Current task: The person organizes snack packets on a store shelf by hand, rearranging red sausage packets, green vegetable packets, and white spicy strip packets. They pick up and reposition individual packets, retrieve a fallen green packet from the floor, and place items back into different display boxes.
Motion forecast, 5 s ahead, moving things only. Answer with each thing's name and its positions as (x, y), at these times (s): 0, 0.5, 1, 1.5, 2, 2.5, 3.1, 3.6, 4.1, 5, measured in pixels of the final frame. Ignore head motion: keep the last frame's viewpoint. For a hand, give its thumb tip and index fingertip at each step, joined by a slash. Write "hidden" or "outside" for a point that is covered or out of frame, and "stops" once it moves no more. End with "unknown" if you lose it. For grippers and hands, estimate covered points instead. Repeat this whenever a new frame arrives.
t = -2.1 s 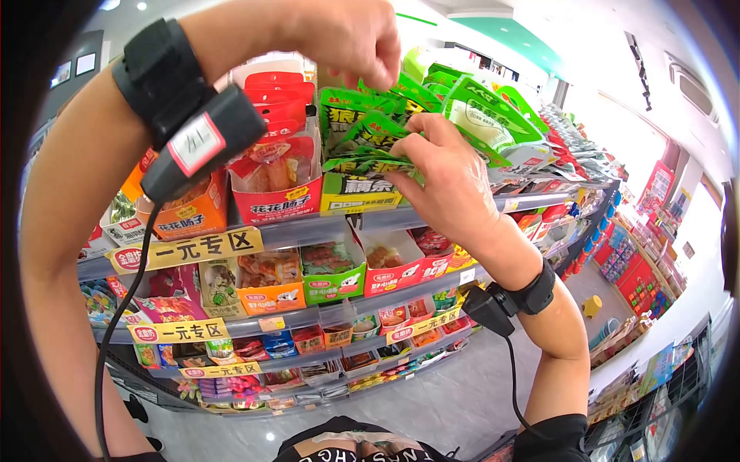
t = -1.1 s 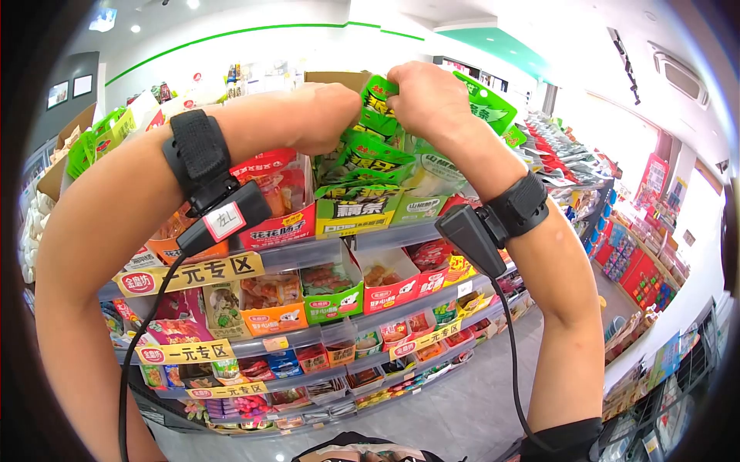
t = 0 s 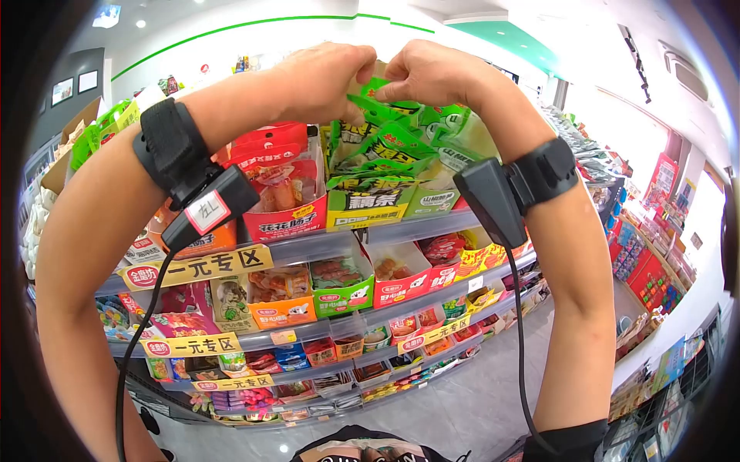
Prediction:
bunch of green lotus root snack packets: (372, 106) (367, 115) (362, 107) (349, 92) (350, 85) (342, 71) (371, 26) (362, 54) (381, 1) (444, 348)
left hand: (350, 116)/(358, 74) (368, 122)/(366, 102) (349, 92)/(340, 89) (338, 71)/(329, 66) (333, 68)/(334, 64) (303, 33)/(312, 23) outside (400, 13)/(389, 1) outside (450, 336)/(451, 321)
right hand: (383, 101)/(395, 91) (380, 83)/(383, 73) (395, 134)/(401, 111) (370, 151)/(374, 127) (355, 160)/(359, 127) (360, 75)/(359, 59) outside outside (494, 14)/(476, 6) (477, 389)/(474, 373)

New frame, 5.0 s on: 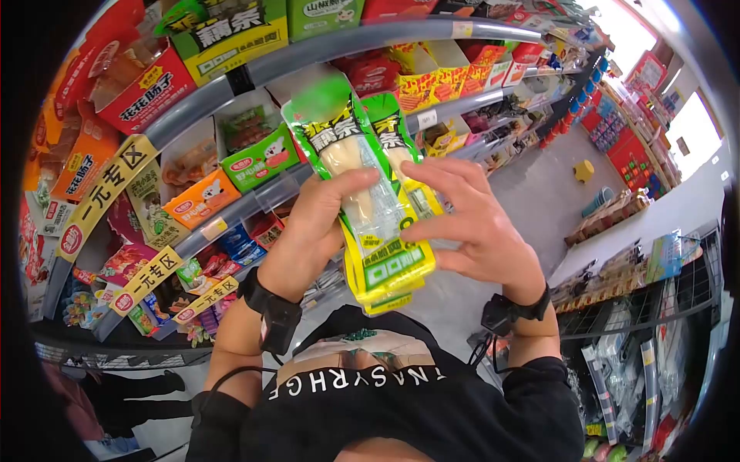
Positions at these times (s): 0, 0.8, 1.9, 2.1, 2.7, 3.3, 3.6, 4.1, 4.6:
bunch of green lotus root snack packets: (368, 191) (335, 189) (335, 184) (326, 177) (341, 181) (334, 171) (343, 163) (366, 181) (362, 179)
left hand: (375, 173)/(380, 154) (324, 190)/(336, 161) (300, 178)/(326, 155) (289, 181)/(316, 154) (316, 177)/(334, 159) (297, 176)/(330, 149) (319, 173)/(335, 142) (370, 193)/(366, 160) (367, 191)/(335, 154)
right hand: (427, 249)/(416, 225) (356, 182)/(377, 128) (380, 248)/(380, 233) (376, 245)/(374, 236) (371, 259)/(360, 244) (389, 234)/(376, 218) (382, 240)/(367, 198) (411, 190)/(389, 179) (407, 185)/(386, 173)

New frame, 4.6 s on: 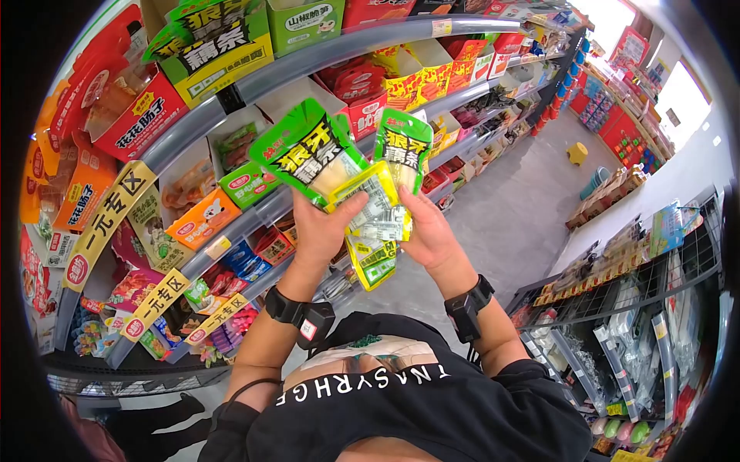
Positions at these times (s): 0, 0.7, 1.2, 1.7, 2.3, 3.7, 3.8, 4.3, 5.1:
bunch of green lotus root snack packets: (358, 185) (360, 185) (362, 192) (355, 195) (342, 184) (345, 187) (347, 187) (346, 188) (347, 179)
left hand: (364, 196)/(330, 163) (356, 203)/(352, 173) (372, 218)/(353, 173) (362, 219)/(363, 183) (322, 184)/(346, 164) (325, 173)/(343, 157) (329, 173)/(347, 158) (330, 171)/(345, 158) (319, 180)/(342, 158)
right hand: (403, 186)/(382, 177) (405, 180)/(378, 171) (413, 169)/(361, 166) (389, 175)/(358, 174) (392, 222)/(378, 190) (389, 253)/(382, 244) (386, 257)/(382, 249) (377, 272)/(372, 264) (395, 227)/(397, 220)

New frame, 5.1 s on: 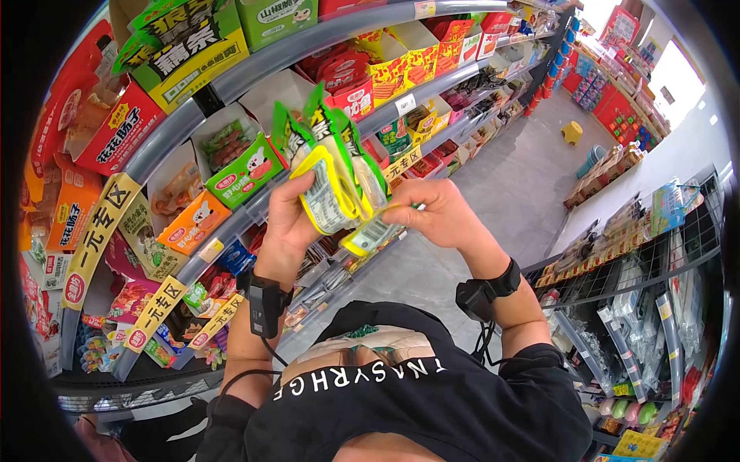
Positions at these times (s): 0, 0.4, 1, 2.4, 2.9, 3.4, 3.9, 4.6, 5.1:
bunch of green lotus root snack packets: (333, 171) (333, 177) (336, 179) hidden hidden hidden hidden hidden outside
left hand: (305, 174)/(327, 150) (307, 196)/(331, 169) (344, 211)/(350, 180) unknown
right hand: (387, 217)/(388, 210) (379, 186)/(388, 171) (371, 178)/(376, 150) unknown

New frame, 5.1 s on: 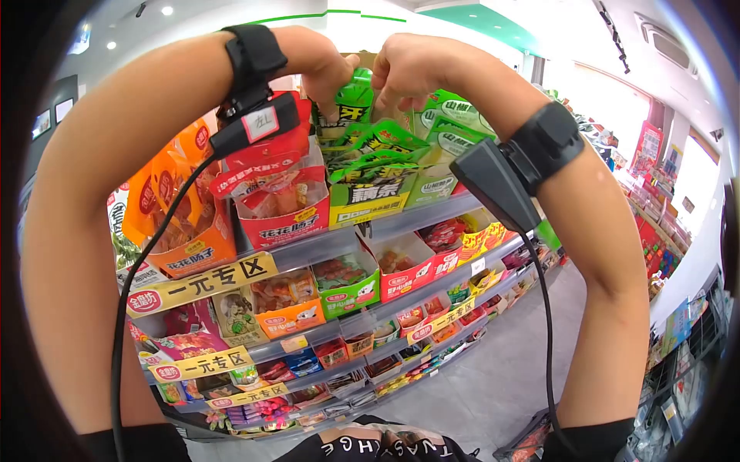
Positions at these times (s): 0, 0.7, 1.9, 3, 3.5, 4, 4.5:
green lotus root snack packet: hidden hidden (388, 139) (342, 121) (336, 104) (335, 82) (329, 73)
left hand: (323, 117)/(351, 58) (341, 99)/(354, 79) (336, 115)/(331, 106) (315, 91)/(319, 79) (320, 68)/(313, 67) (305, 37)/(311, 16) (307, 15)/(307, 3)
right hand: (389, 108)/(391, 98) (398, 121)/(387, 117) (421, 136)/(425, 127) (394, 113)/(381, 102) (383, 155)/(367, 155) (333, 172)/(358, 167) (356, 145)/(341, 131)

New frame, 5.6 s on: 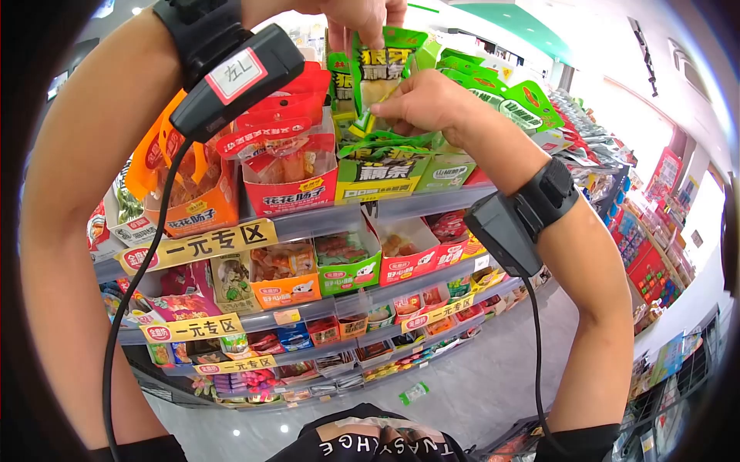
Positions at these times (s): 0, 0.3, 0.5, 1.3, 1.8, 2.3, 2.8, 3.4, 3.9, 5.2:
green lotus root snack packet: (382, 79) (375, 91) (368, 106) hidden hidden hidden hidden hidden hidden hidden
green lotus root snack packet: hidden hidden hidden (387, 146) (387, 146) (387, 143) (386, 105) (393, 109) (392, 105) (406, 93)
left hand: (377, 51)/(377, 43) (366, 61)/(375, 56) (360, 97)/(374, 83) (354, 54)/(358, 57) (358, 72)/(369, 50) (391, 89)/(395, 79) (366, 52)/(363, 41) (350, 98)/(354, 79) (358, 77)/(355, 80) (365, 83)/(368, 74)
right hand: (367, 112)/(386, 114) (371, 125)/(382, 121) (381, 127)/(390, 120) (401, 78)/(394, 64) (398, 70)/(400, 43) (419, 156)/(415, 127) (394, 98)/(392, 70) (418, 88)/(411, 81) (406, 82)/(403, 64) (426, 54)/(418, 38)

